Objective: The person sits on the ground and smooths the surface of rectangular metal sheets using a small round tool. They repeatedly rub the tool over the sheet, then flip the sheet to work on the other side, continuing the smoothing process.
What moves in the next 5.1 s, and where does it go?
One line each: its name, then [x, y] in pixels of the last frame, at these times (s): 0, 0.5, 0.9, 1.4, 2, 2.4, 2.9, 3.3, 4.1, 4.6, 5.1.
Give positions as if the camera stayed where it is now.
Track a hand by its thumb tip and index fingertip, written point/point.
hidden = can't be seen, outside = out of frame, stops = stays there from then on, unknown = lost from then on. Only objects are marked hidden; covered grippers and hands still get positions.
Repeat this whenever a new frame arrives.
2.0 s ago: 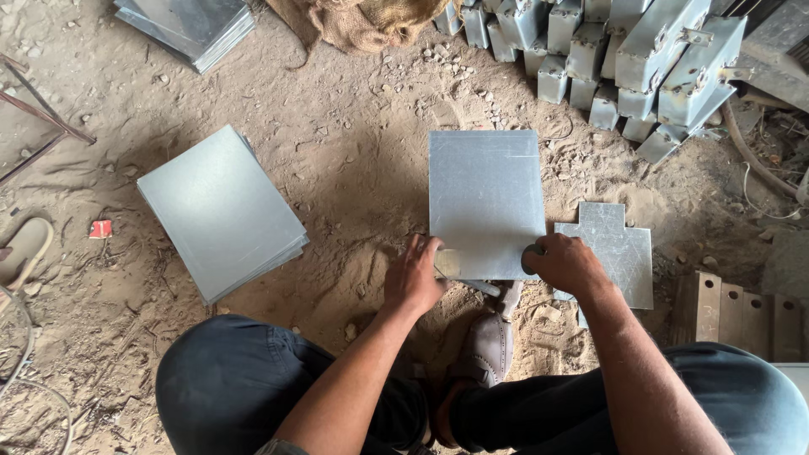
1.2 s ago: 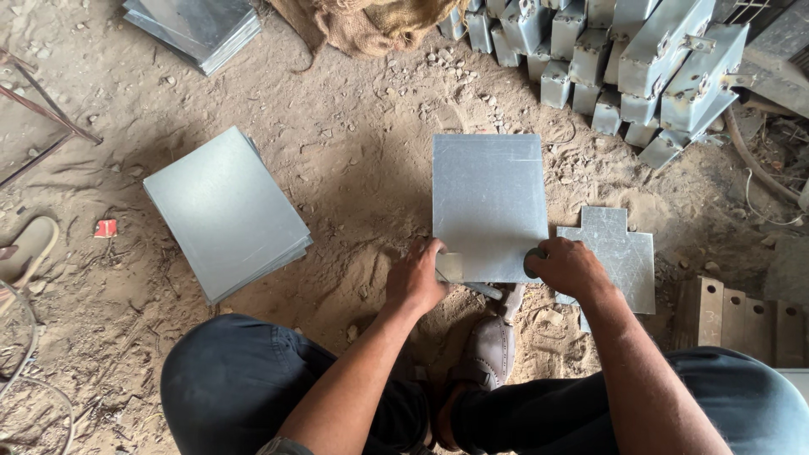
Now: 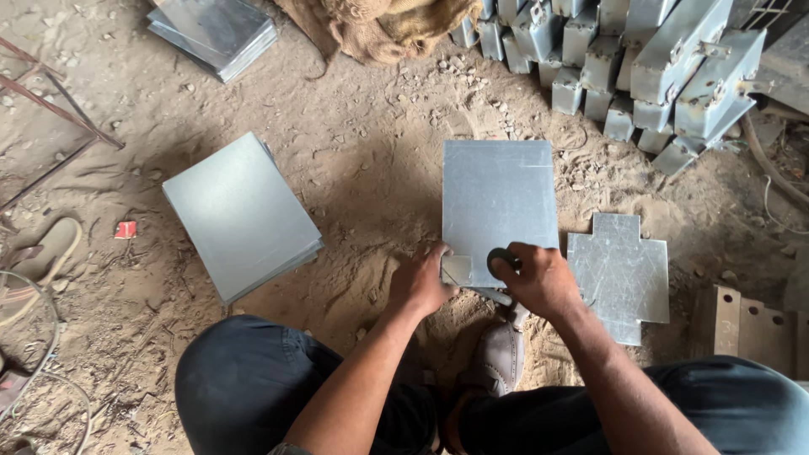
small dark green round disc tool: [502, 263] [534, 243] [533, 243] [547, 234] [534, 240] stops
left hand: [452, 291]/[442, 250] [450, 290]/[442, 255] [450, 290]/[444, 254] [454, 290]/[445, 246] [432, 240]/[430, 268] [436, 238]/[433, 266] [438, 242]/[430, 258] [461, 292]/[448, 239] [455, 293]/[446, 251] stops
right hand: [497, 263]/[503, 266] [530, 240]/[540, 239] [532, 241]/[541, 240] [549, 233]/[560, 231] [535, 236]/[538, 234] [530, 240]/[537, 236] [530, 240]/[533, 239] [529, 239]/[529, 241] [532, 238]/[531, 239] [531, 239]/[532, 239] [531, 238]/[536, 234]

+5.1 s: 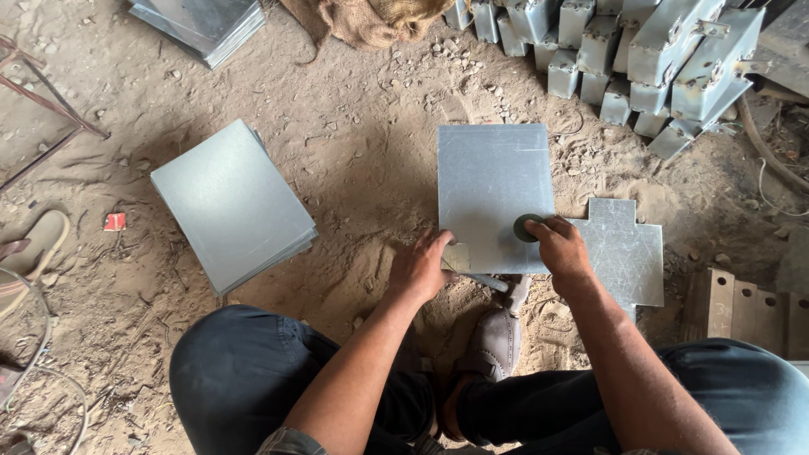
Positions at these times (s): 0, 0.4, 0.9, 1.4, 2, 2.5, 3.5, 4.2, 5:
left hand: [453, 275]/[447, 241] [452, 275]/[448, 240] [448, 276]/[432, 240] [437, 279]/[424, 251] [439, 279]/[425, 256] [440, 282]/[435, 225] [443, 278]/[434, 236] [445, 278]/[433, 237] [466, 287]/[421, 219]

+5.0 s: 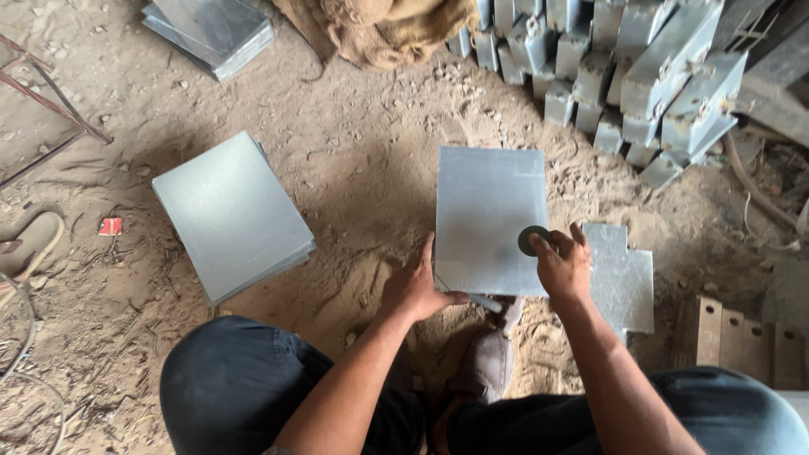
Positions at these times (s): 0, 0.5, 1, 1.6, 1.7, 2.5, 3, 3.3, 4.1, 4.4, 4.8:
small dark green round disc tool: [533, 240] hidden hidden hidden hidden hidden [481, 266] [477, 262] [472, 265] stops
small square metal piece: [450, 276] [450, 286] [457, 287] [459, 283] [465, 285] [443, 282] stops
rectangular metal sheet: [492, 220] [493, 229] [500, 232] [501, 231] [505, 233] [484, 226] stops
left hand: [464, 305]/[422, 236] [457, 270]/[415, 235] [451, 267]/[415, 234] [449, 264]/[418, 234] [454, 266]/[422, 233] [405, 242]/[396, 241] [433, 263]/[409, 261] [400, 255]/[404, 266] [451, 275]/[454, 275] [451, 272]/[459, 273] [451, 271]/[461, 272]
right hand: [533, 235]/[544, 237] [497, 358]/[484, 344] [384, 401]/[374, 391] [359, 400]/[356, 389] [353, 395]/[351, 385] [457, 302]/[459, 297] [478, 267]/[480, 255] [475, 267]/[487, 246] [472, 272]/[475, 247] stops

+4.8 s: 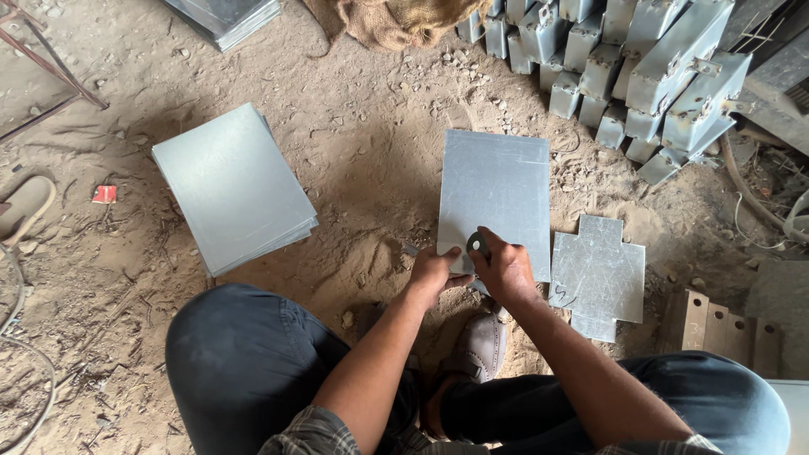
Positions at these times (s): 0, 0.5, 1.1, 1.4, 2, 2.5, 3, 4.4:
small dark green round disc tool: [478, 245] [477, 242] [484, 262] [479, 244] [473, 279] [479, 243] [491, 251] [490, 248]
right hand: [475, 253]/[480, 229] [477, 251]/[483, 224] [482, 267]/[485, 241] [475, 254]/[485, 227] [476, 286]/[470, 264] [473, 254]/[484, 225] [484, 261]/[491, 232] [487, 259]/[494, 231]

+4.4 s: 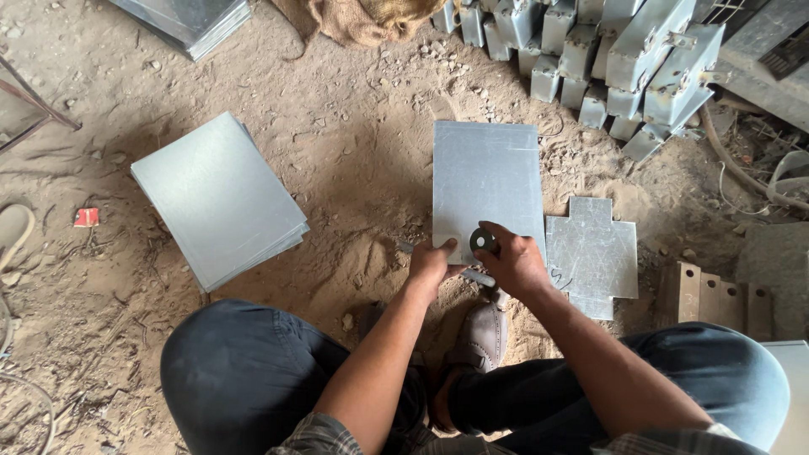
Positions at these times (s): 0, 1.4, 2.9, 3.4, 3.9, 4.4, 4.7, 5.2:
small dark green round disc tool: [482, 241] [472, 230] [442, 223] [447, 224] [456, 226] [457, 226] [437, 223] [448, 224]
right hand: [480, 253]/[485, 224] [475, 240]/[474, 212] [447, 223]/[447, 219] [450, 227]/[447, 225] [458, 225]/[459, 223] [457, 225]/[458, 225] [439, 223]/[442, 225] [447, 223]/[447, 226]

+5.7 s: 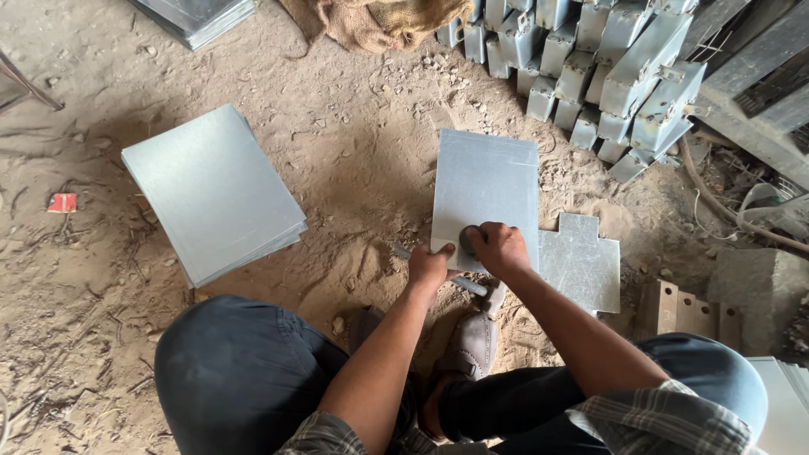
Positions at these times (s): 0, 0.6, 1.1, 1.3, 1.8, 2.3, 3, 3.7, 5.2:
small dark green round disc tool: [470, 240] [471, 290] [479, 300] [483, 284] [483, 252] [480, 245] [479, 242] [492, 229] [490, 230]
left hand: [451, 246]/[454, 245] [452, 246]/[454, 247] [452, 246]/[454, 248] [451, 246]/[454, 247] [451, 248]/[456, 246] [451, 247]/[455, 245] [455, 244]/[456, 246] [444, 276]/[437, 232] [446, 278]/[433, 229]
right hand: [473, 232]/[482, 250] [468, 293]/[475, 308] [473, 296]/[479, 300] [477, 280]/[483, 283] [478, 258]/[484, 236] [479, 251]/[484, 228] [477, 249]/[485, 226] [487, 236]/[496, 212] [486, 237]/[493, 213]

